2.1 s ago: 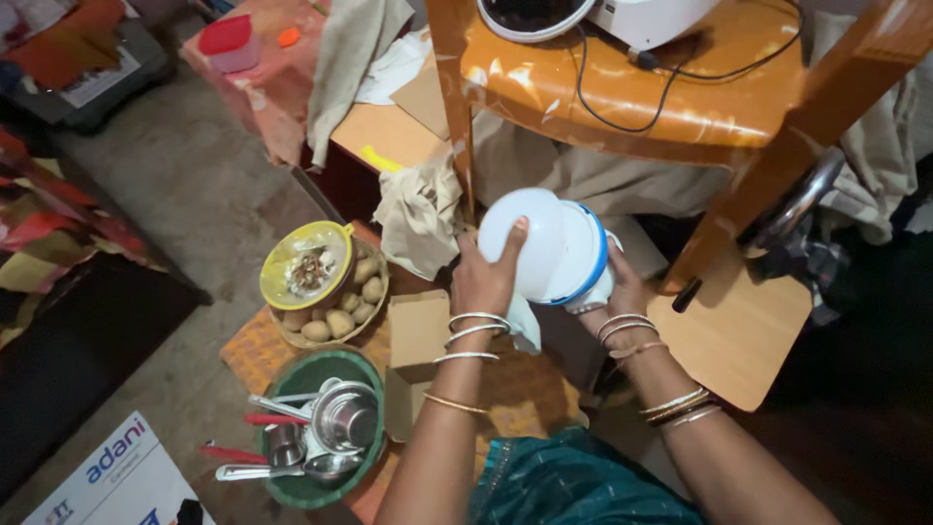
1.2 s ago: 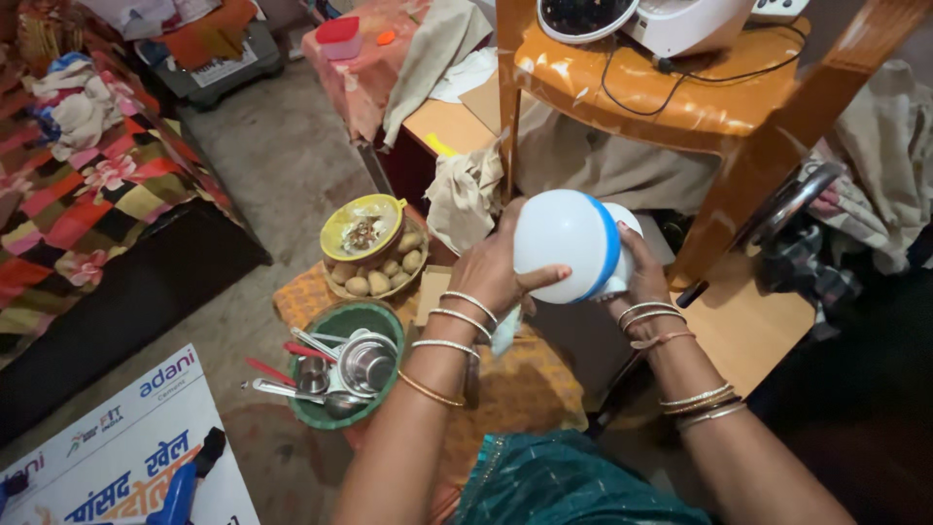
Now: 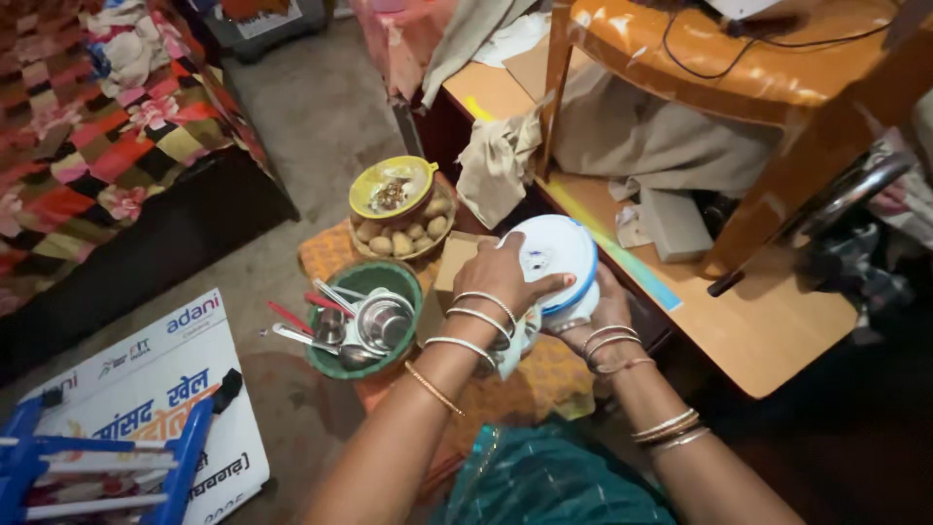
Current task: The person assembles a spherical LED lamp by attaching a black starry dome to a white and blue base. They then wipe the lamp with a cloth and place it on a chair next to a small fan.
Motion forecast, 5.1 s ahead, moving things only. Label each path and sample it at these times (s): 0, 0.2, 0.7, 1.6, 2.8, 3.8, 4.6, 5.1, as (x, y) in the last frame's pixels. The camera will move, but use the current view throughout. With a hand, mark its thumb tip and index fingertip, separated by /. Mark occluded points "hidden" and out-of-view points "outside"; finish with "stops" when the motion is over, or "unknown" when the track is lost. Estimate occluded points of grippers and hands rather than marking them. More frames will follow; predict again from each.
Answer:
white and blue lamp base: (560, 271) (556, 267) (601, 295) (522, 350) (469, 328) stops
pale green wiping cloth: (518, 340) (512, 337) (519, 360) (514, 425) hidden hidden (546, 260) (484, 199)
left hand: (568, 285)/(517, 242) (543, 291)/(515, 251) (526, 307)/(520, 290) (528, 367)/(504, 348) (564, 298)/(564, 298) (571, 276)/(570, 274) (547, 267)/(544, 250) (516, 219)/(517, 206)
right hand: (592, 258)/(552, 251) (597, 256)/(559, 248) (657, 308)/(624, 294) (566, 348)/(554, 354) (577, 322)/(578, 320) (576, 305)/(578, 304) (566, 271)/(557, 264) (529, 251)/(519, 223)

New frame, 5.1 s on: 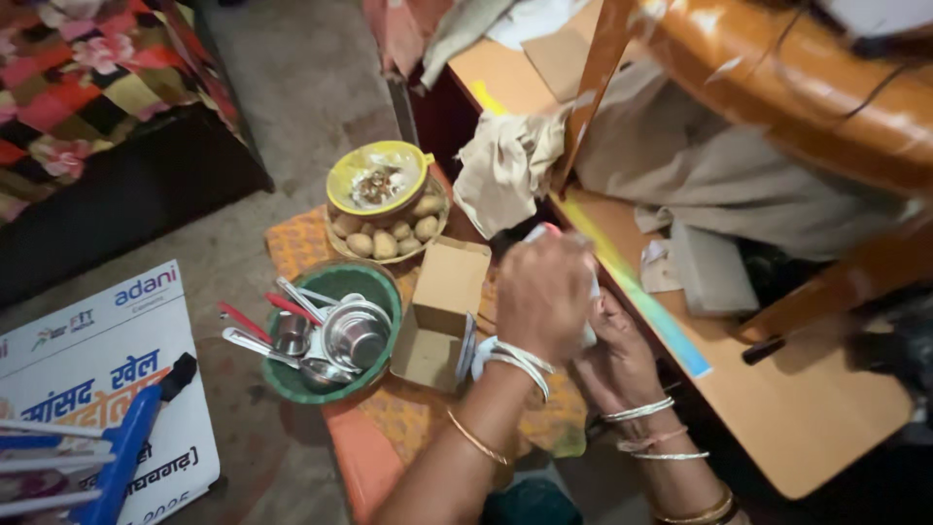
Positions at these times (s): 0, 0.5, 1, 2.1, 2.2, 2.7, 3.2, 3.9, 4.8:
white and blue lamp base: (485, 359) (485, 359) (485, 359) (485, 359) (485, 359) (499, 395) (486, 436) (467, 360) outside
white translucent dome: (586, 299) (589, 251) (529, 256) (490, 206) (513, 225) (550, 350) (487, 392) (502, 360) outside
pale green wiping cloth: (542, 236) (522, 239) (440, 247) (538, 246) (508, 248) (512, 436) (508, 482) (512, 429) (715, 116)
left hand: (584, 266)/(582, 249) (594, 279)/(546, 222) (465, 215)/(466, 221) (537, 198)/(543, 181) (504, 214)/(506, 198) (490, 400)/(493, 412) (483, 433)/(477, 442) (506, 371)/(468, 362) outside
right hand: (593, 306)/(576, 268) (612, 297)/(579, 267) (593, 227)/(559, 221) (567, 192)/(526, 194) (549, 199)/(518, 202) (535, 338)/(562, 327) (486, 431)/(488, 376) (520, 354)/(534, 348) (770, 81)/outside

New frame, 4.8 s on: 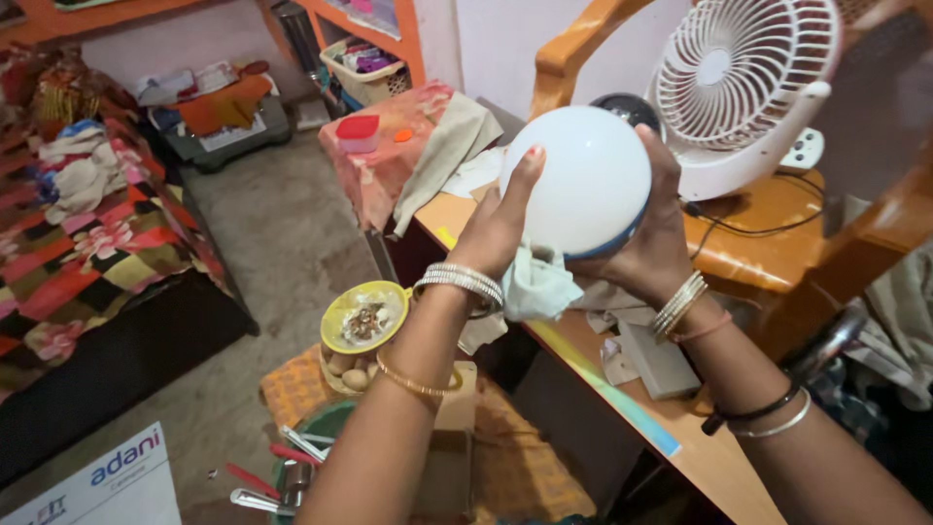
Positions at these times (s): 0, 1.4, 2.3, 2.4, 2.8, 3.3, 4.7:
white and blue lamp base: (615, 245) (758, 119) (774, 126) (769, 136) (740, 136) (746, 121) (668, 84)
white translucent dome: (579, 181) (677, 109) (682, 109) (682, 116) (733, 95) (761, 97) (620, 121)
black starry dome: (630, 112) (630, 112) (630, 112) (630, 112) (630, 112) (630, 112) (605, 32)
pale green wiping cloth: (538, 286) hidden (565, 183) (565, 184) (529, 179) (562, 225) (535, 153)
left hand: (532, 154)/(542, 160) (620, 173)/(692, 35) (681, 147)/(665, 41) (670, 158)/(688, 37) (582, 99)/(550, 85) (573, 154)/(551, 162) (618, 72)/(549, 15)
right hand: (559, 264)/(645, 130) (641, 188)/(733, 45) (641, 193)/(751, 51) (638, 197)/(748, 61) (702, 157)/(776, 89) (709, 153)/(828, 103) (579, 175)/(666, 83)

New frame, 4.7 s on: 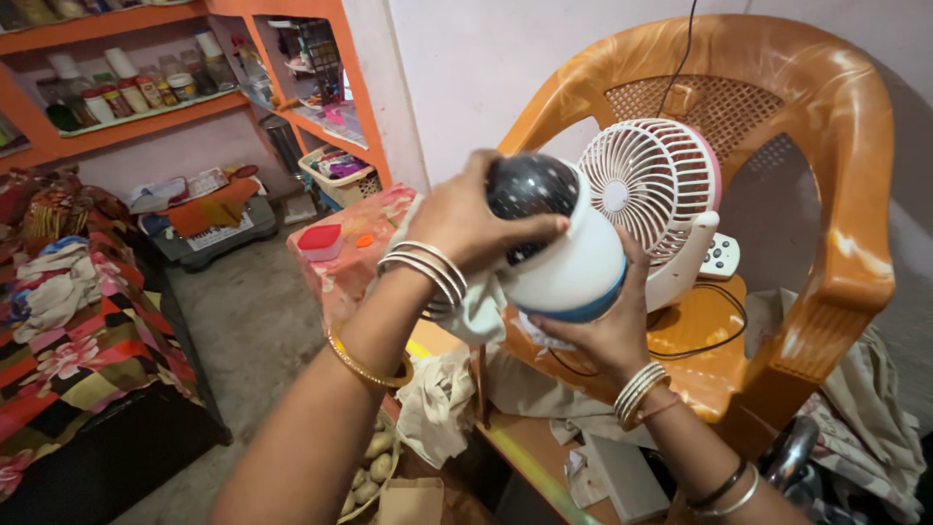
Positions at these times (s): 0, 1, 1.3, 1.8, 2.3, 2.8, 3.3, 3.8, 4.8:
white and blue lamp base: (580, 308) (557, 289) stops
white translucent dome: (574, 267) (646, 177) (684, 215) (690, 289) (706, 288) (713, 323) (716, 323) (739, 313) (739, 313)
black starry dome: (534, 204) (520, 233) (569, 246) (564, 243) (568, 227) (615, 226) (657, 251) (627, 231) (632, 268)
pale green wiping cloth: (478, 309) (484, 330) (499, 324) (505, 331) (508, 328) (523, 331) (541, 334) (563, 338) (571, 212)
left hand: (558, 233)/(491, 163) (536, 257)/(484, 200) (585, 283)/(543, 201) (585, 273)/(535, 188) (584, 270)/(535, 177) (631, 288)/(589, 172) (670, 319)/(629, 193) (646, 306)/(586, 170) (613, 301)/(580, 236)
right hand: (535, 321)/(620, 228) (651, 210)/(672, 182) (711, 254)/(680, 219) (637, 329)/(765, 289) (641, 310)/(798, 288) (648, 344)/(746, 295) (643, 348)/(748, 295) (712, 299)/(706, 250) (638, 281)/(627, 245)

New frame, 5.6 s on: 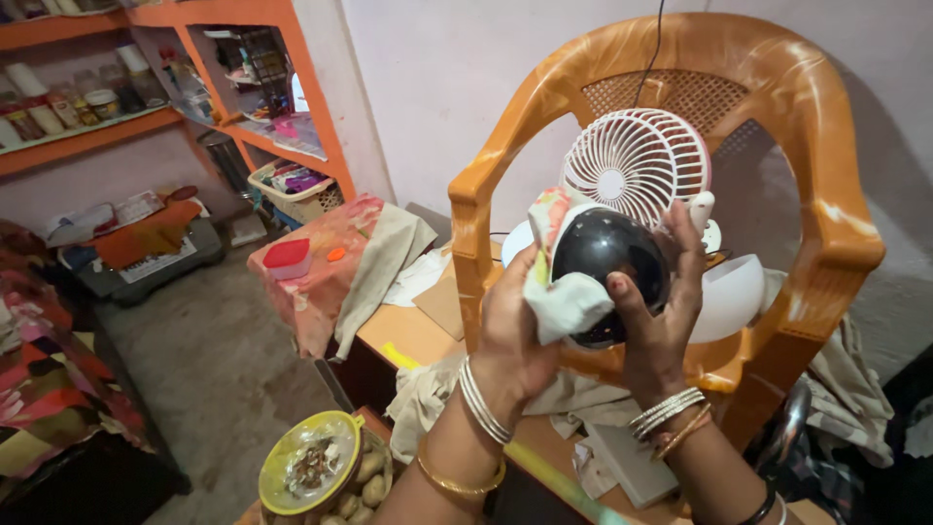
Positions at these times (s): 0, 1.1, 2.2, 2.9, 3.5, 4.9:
white and blue lamp base: (518, 245) (518, 245) (548, 301) (548, 296) (558, 308) (569, 310)
black starry dome: (609, 271) (626, 239) (535, 252) (543, 243) (563, 254) (566, 254)
pale green wiping cloth: (558, 280) (514, 373) (527, 361) (533, 365) (509, 336) (550, 350)
left hand: (532, 245)/(573, 232) (506, 298)/(503, 320) (559, 318)/(505, 238) (562, 320)/(495, 240) (576, 263)/(523, 222) (598, 265)/(539, 206)
right hand: (609, 275)/(676, 204) (663, 209)/(624, 193) (516, 279)/(540, 205) (514, 255)/(556, 184) (597, 228)/(602, 188) (536, 315)/(605, 248)

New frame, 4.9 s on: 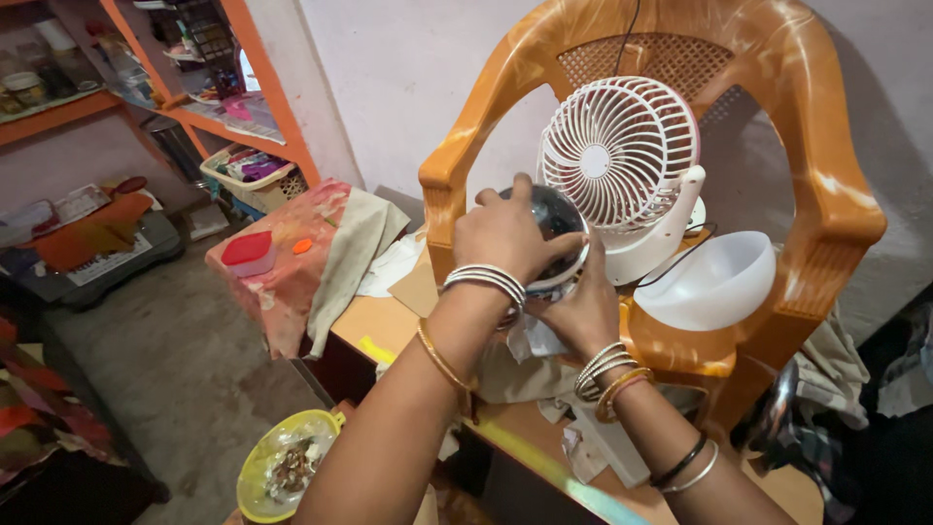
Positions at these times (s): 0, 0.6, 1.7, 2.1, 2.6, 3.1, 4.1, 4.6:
white and blue lamp base: (551, 292) (517, 288) (506, 285) (507, 291) (504, 290) stops
black starry dome: (547, 233) (531, 238) (516, 246) (520, 249) (513, 240) stops
left hand: (582, 244)/(515, 182) (547, 263)/(521, 181) (510, 236)/(548, 202) (484, 248)/(562, 209) (481, 265)/(536, 202) (516, 260)/(500, 214) (478, 253)/(535, 210) (491, 272)/(529, 189)
right hand: (517, 299)/(587, 224) (505, 298)/(568, 227) (507, 308)/(552, 222) (509, 310)/(554, 227) (510, 308)/(558, 222) (510, 308)/(555, 218) (509, 309)/(552, 221) (515, 283)/(560, 213)

